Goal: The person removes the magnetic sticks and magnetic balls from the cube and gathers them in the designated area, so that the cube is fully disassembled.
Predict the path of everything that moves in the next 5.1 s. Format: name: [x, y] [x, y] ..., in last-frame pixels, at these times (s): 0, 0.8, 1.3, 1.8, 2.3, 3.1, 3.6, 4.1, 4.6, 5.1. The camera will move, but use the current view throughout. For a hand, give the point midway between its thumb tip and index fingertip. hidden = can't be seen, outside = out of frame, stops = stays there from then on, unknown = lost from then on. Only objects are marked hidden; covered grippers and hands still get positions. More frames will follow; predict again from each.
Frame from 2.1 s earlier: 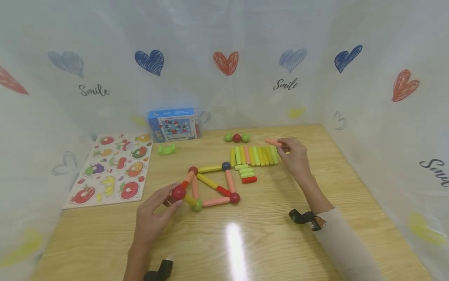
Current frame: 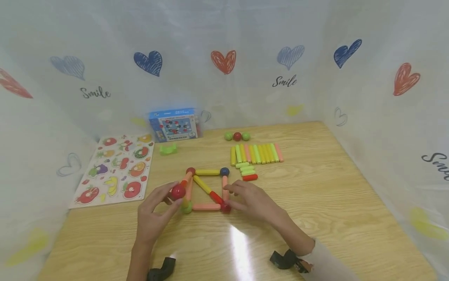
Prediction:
red magnetic ball: [178, 191] [180, 191] [183, 188] [196, 175] [246, 141] [254, 134] stops
right hand: [223, 200] [185, 198] [176, 193] [193, 179] [243, 142] [253, 135] [253, 135] [256, 133] [222, 158] [181, 190]

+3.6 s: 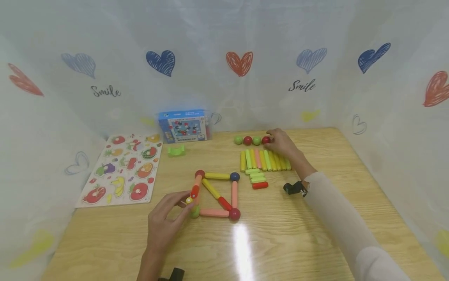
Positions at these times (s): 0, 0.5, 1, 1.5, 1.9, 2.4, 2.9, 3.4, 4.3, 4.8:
short red magnetic stick: [194, 192] [194, 192] [194, 192] [195, 192] [223, 186] [263, 192] stops
yellow magnetic stick: [190, 202] [191, 202] [190, 202] [189, 202] [188, 202] [189, 203] [189, 203] [188, 202] [256, 192] [305, 157]
left hand: [188, 203] [188, 203] [188, 202] [187, 202] [187, 201] [187, 202] [187, 203] [192, 206] [194, 214] [194, 221]
right hand: [264, 139] [268, 138] [233, 164] [190, 198] [221, 189] [263, 192] [245, 194] [185, 206] [262, 193] [306, 161]

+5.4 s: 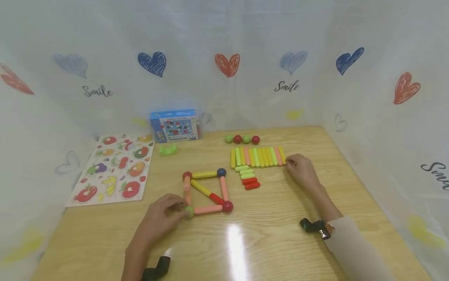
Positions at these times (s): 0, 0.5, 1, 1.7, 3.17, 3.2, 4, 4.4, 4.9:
pink magnetic stick: [187, 183] [187, 183] [185, 184] [207, 172] [286, 155] stops
green magnetic ball: [189, 212] [188, 212] [188, 212] [188, 212] [188, 212] [188, 212] [193, 215] [212, 208] [216, 206]
pink magnetic stick: [188, 197] [188, 197] [188, 197] [188, 197] [188, 197] [188, 197] [182, 205] [193, 209] [198, 211]
pink magnetic stick: [208, 209] [208, 209] [208, 209] [208, 209] [208, 209] [208, 209] [208, 204] [213, 191] [216, 188]
red magnetic ball: [227, 206] [227, 206] [227, 206] [227, 206] [227, 206] [227, 206] [219, 189] [213, 173] [214, 172]
short red magnetic stick: [217, 199] [217, 199] [217, 199] [217, 199] [217, 199] [217, 199] [208, 190] [205, 181] [206, 181]
yellow magnetic stick: [201, 188] [201, 188] [201, 188] [201, 188] [201, 188] [201, 188] [189, 189] [190, 194] [192, 197]
magnetic stick and ball frame: [206, 182] [206, 183] [207, 174] [199, 177] [207, 181] [207, 181] [193, 179] [187, 186] [186, 187]
left hand: [185, 209] [183, 180] [186, 183] [185, 183] [186, 184] [186, 184] [174, 188] [175, 203] [178, 209]
right hand: [286, 163] [237, 185] [187, 190] [206, 175] [286, 162] [284, 163] [213, 196] [210, 183] [211, 210]

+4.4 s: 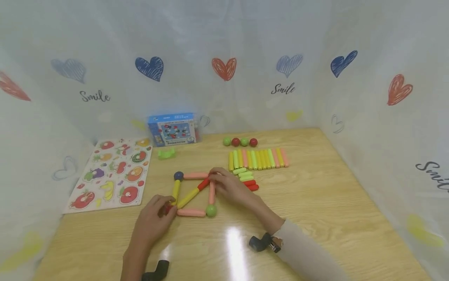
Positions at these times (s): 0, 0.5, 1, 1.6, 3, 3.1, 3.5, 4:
green magnetic ball: [211, 211] [215, 209] [220, 209] [259, 147] [262, 140] [262, 140] [262, 145] [262, 145]
right hand: [209, 186] [210, 213] [214, 213] [255, 150] [260, 141] [260, 140] [260, 140] [233, 178]

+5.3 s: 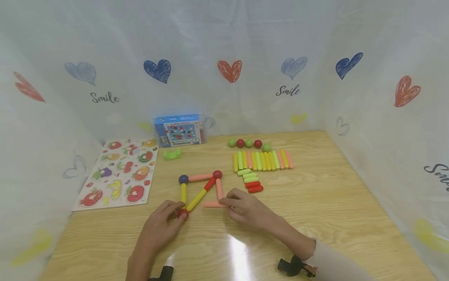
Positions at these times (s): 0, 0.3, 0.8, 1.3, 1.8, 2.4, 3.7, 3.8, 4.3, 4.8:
pink magnetic stick: [215, 205] [253, 178] [299, 155] [294, 159] stops
pink magnetic stick: [220, 190] [220, 190] [220, 190] [220, 190] [220, 190] [226, 188] [297, 157] stops
right hand: [221, 208] [258, 184] [301, 159] [293, 164] [223, 194] [228, 193] [294, 163] [285, 165] [220, 178] [213, 181]

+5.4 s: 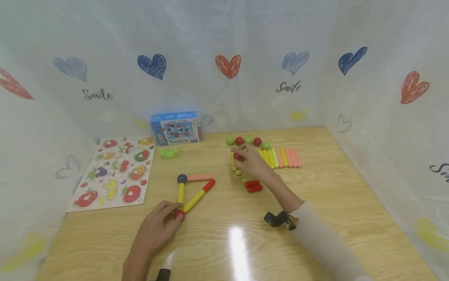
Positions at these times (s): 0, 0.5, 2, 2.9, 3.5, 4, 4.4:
red magnetic ball: [239, 156] [272, 135] [275, 139] stops
short red magnetic stick: [209, 186] [209, 186] [211, 190] [255, 195] stops
yellow magnetic stick: [194, 201] [194, 201] [194, 201] [194, 201] [197, 204] [201, 212] [252, 174]
right hand: [232, 156] [269, 136] [209, 190] [255, 198] [203, 200] [205, 214] [255, 180]

